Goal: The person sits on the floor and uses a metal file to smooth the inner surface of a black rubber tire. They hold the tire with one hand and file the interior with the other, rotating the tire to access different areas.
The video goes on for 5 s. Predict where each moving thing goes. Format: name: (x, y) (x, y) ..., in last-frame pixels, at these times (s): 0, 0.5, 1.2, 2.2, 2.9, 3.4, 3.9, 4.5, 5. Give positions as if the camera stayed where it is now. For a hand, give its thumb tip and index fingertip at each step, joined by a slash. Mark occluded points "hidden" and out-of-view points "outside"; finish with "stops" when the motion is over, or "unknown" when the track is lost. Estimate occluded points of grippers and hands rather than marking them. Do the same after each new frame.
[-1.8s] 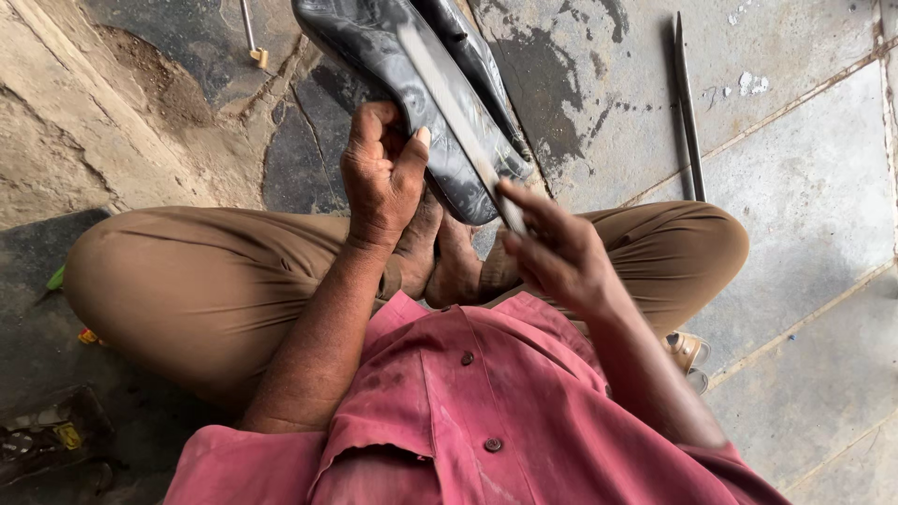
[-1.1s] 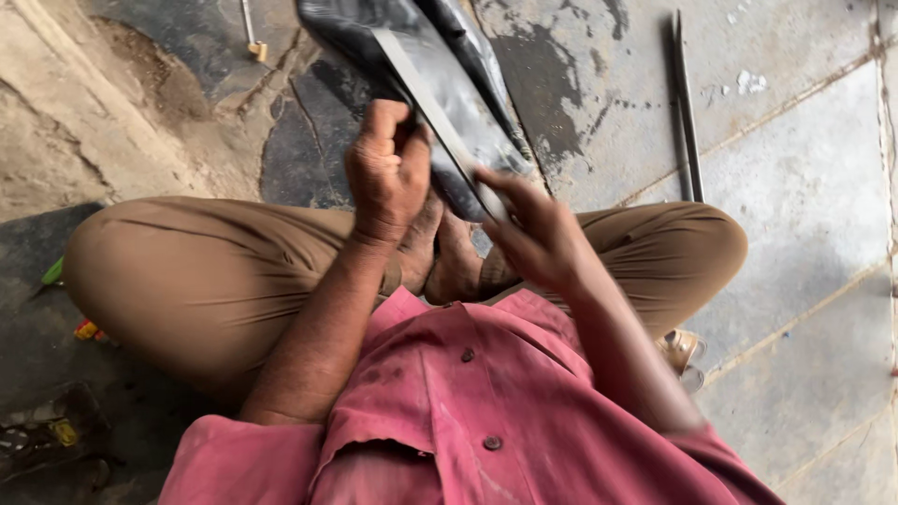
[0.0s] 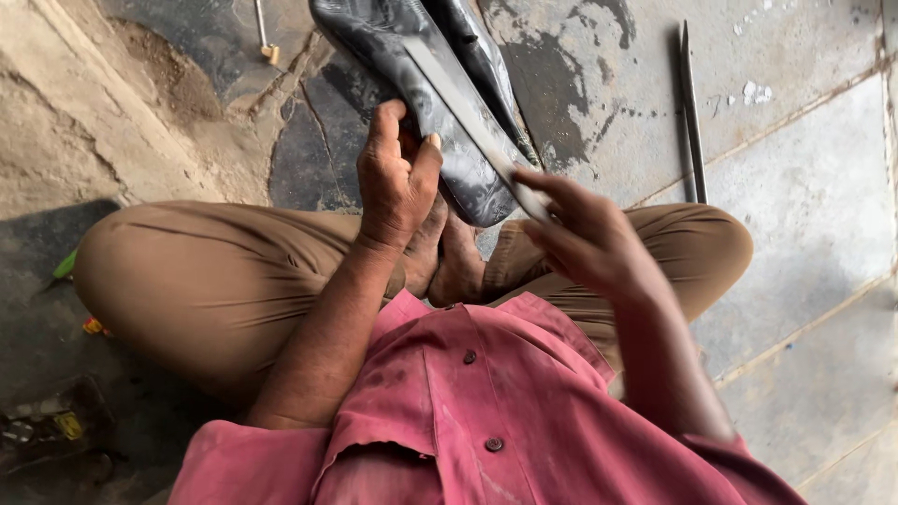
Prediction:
black rubber inner tube: (435, 84) (440, 86) (438, 77) (433, 78) (431, 109) (499, 79) (436, 101) (462, 108) (452, 102)
flat metal file: (474, 129) (491, 157) (448, 98) (483, 58) (507, 62) (640, 23) (484, 76) (597, 86) (495, 158)
left hand: (433, 135)/(416, 111) (434, 137)/(424, 117) (434, 139)/(422, 120) (399, 106)/(424, 114) (406, 111)/(406, 151) (496, 160)/(484, 150) (455, 170)/(440, 167) (459, 167)/(442, 145) (457, 156)/(441, 157)
right hand: (523, 228)/(511, 178) (538, 242)/(524, 193) (494, 189)/(490, 138) (480, 126)/(490, 135) (494, 129)/(497, 133) (584, 86)/(585, 96) (475, 126)/(481, 136) (571, 161)/(575, 134) (525, 261)/(528, 204)

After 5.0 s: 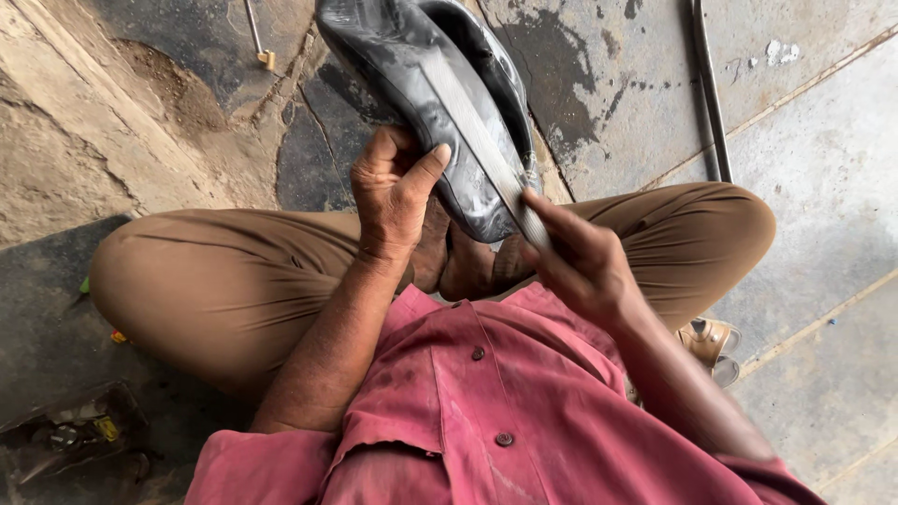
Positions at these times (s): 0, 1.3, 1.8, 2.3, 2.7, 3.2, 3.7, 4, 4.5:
flat metal file: (484, 149) (489, 163) (489, 174) (475, 164) (474, 179) (461, 152) (436, 133) (478, 186) (469, 166)
left hand: (445, 150)/(429, 152) (439, 150)/(427, 152) (440, 149)/(436, 142) (439, 150)/(437, 135) (443, 153)/(433, 153) (445, 155)/(433, 156) (429, 146)/(416, 143) stops
right hand: (523, 252)/(522, 193) (532, 251)/(525, 192) (536, 253)/(524, 198) (517, 246)/(508, 195) (519, 262)/(510, 208) (503, 241)/(500, 188) (486, 228)/(476, 174) (526, 263)/(512, 208) (515, 248)/(504, 193)

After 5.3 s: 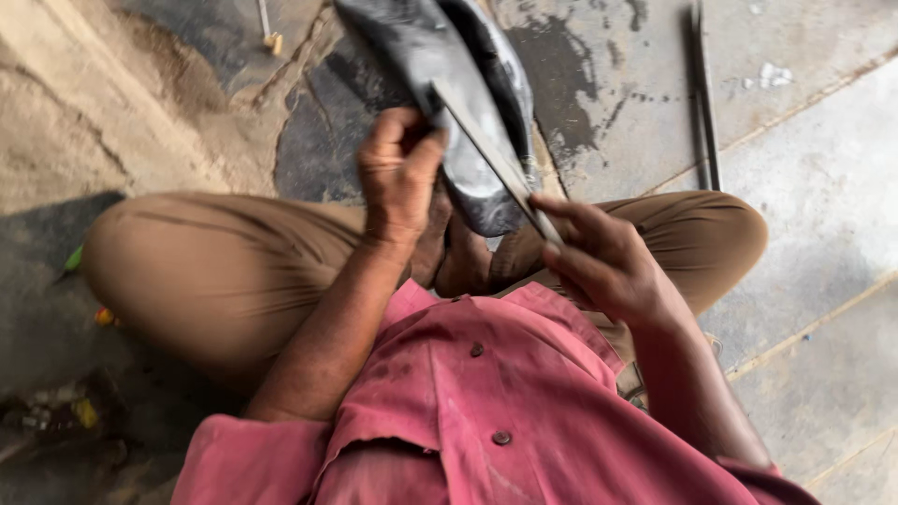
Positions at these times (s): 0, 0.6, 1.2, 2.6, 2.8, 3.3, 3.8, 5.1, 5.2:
black rubber inner tube: (455, 84) (450, 81) (438, 81) (433, 85) (443, 84) (444, 85) (436, 86) (452, 86) (443, 85)
flat metal file: (495, 166) (466, 127) (447, 119) (446, 123) (475, 161) (463, 140) (447, 122) (469, 142) (443, 105)
left hand: (442, 132)/(433, 125) (447, 144)/(439, 125) (434, 139)/(419, 129) (425, 139)/(415, 129) (436, 140)/(430, 132) (436, 138)/(432, 129) (430, 139)/(427, 126) stops
right hand: (533, 240)/(522, 188) (512, 228)/(502, 177) (498, 215)/(488, 166) (498, 212)/(485, 165) (519, 238)/(506, 188) (511, 227)/(498, 178) (495, 207)/(484, 161) (512, 224)/(501, 175) (493, 195)/(482, 149)

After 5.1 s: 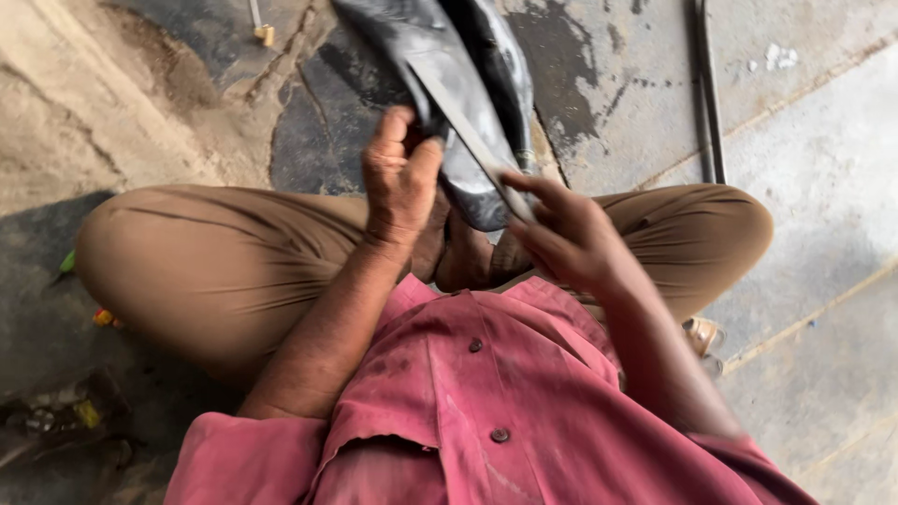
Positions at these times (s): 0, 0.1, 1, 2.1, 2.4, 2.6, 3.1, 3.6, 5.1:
black rubber inner tube: (452, 81) (443, 80) (452, 86) (462, 86) (458, 85) (469, 86) (470, 83) (468, 82) (452, 77)
flat metal file: (469, 137) (443, 100) (461, 101) (506, 136) (461, 96) (507, 156) (495, 146) (483, 134) (463, 93)
left hand: (432, 141)/(431, 126) (431, 142)/(425, 122) (437, 153)/(438, 116) (432, 144)/(434, 112) (434, 146)/(438, 112) (439, 146)/(445, 114) (441, 149)/(443, 119) stops
right hand: (514, 220)/(502, 171) (494, 191)/(483, 144) (510, 195)/(500, 144) (548, 216)/(532, 169) (512, 185)/(498, 139) (552, 231)/(534, 180) (542, 230)/(527, 176) (528, 222)/(515, 172) (502, 181)/(495, 131)

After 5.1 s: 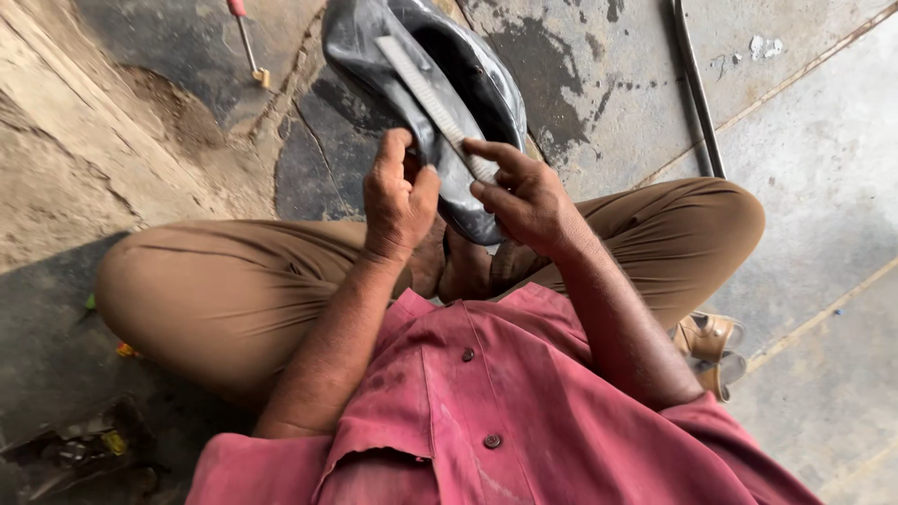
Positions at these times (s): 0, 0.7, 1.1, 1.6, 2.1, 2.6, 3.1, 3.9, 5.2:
flat metal file: (438, 112) (521, 119) (532, 161) (460, 176) (447, 153) (426, 134) (427, 133) (427, 146) (445, 158)
left hand: (427, 166)/(419, 142) (432, 165)/(415, 142) (431, 162)/(416, 145) (427, 158)/(419, 153) (424, 158)/(417, 153) (419, 156)/(412, 152) (415, 156)/(406, 146) stops
right hand: (480, 191)/(472, 145) (527, 179)/(512, 171) (530, 213)/(532, 161) (503, 256)/(497, 207) (496, 242)/(488, 195) (480, 226)/(473, 177) (482, 221)/(469, 176) (481, 228)/(469, 184) (494, 240)/(483, 192)

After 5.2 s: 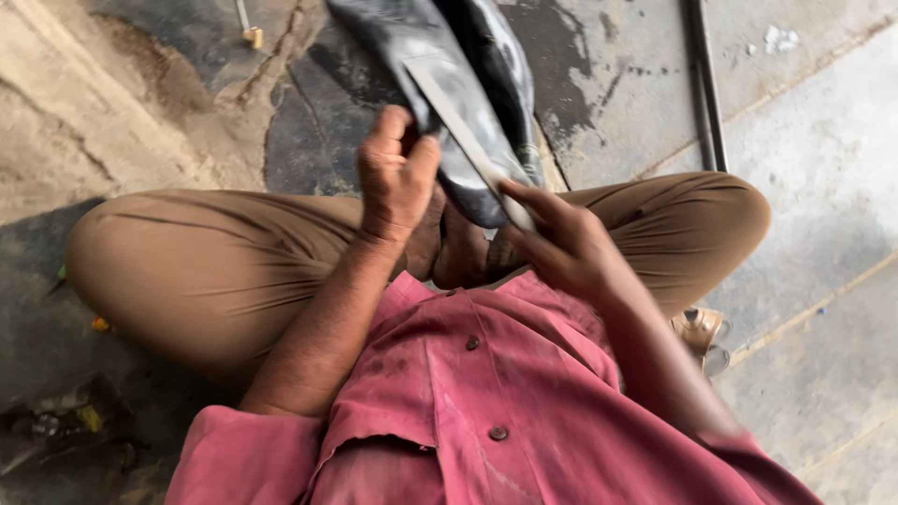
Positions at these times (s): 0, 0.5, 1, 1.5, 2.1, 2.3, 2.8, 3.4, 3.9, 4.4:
flat metal file: (467, 140) (459, 125) (447, 110) (443, 108) (488, 129) (472, 134) (463, 117) (475, 116) (498, 129) (505, 150)
left hand: (430, 138)/(424, 131) (430, 139)/(423, 117) (433, 138)/(426, 124) (434, 138)/(426, 128) (436, 136)/(430, 125) (436, 139)/(434, 131) (437, 139)/(435, 125) (435, 133)/(425, 110) (438, 131)/(434, 108) (435, 130)/(435, 109)
right hand: (513, 232)/(504, 180) (509, 221)/(497, 172) (502, 212)/(493, 163) (495, 209)/(487, 156) (529, 226)/(519, 175) (513, 230)/(505, 176) (506, 212)/(496, 163) (520, 216)/(512, 161) (537, 225)/(527, 171) (548, 235)/(533, 183)

